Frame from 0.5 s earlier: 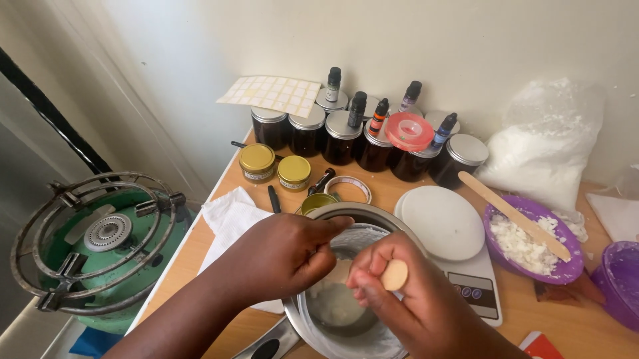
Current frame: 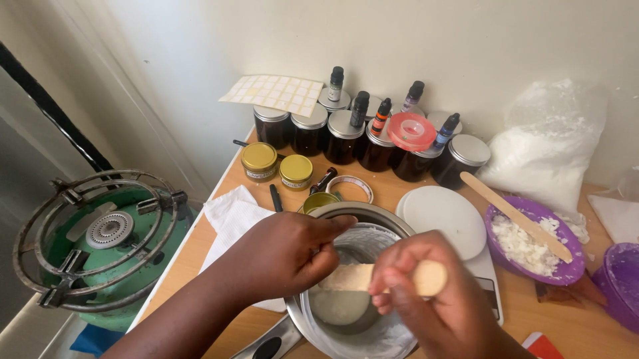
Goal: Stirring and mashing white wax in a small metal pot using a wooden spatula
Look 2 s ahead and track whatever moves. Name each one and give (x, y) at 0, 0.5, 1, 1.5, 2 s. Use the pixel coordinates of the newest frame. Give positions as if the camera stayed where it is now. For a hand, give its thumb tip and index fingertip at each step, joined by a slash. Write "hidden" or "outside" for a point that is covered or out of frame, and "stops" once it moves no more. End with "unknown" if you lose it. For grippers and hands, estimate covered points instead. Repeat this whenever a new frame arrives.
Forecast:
wooden stirring spatula: (375, 278) (374, 277) (384, 263) (393, 282) (393, 264)
right hand: (393, 277)/(394, 277) (364, 283)/(373, 279) (392, 269)/(405, 269) (382, 285)/(391, 280) (387, 259)/(399, 259)

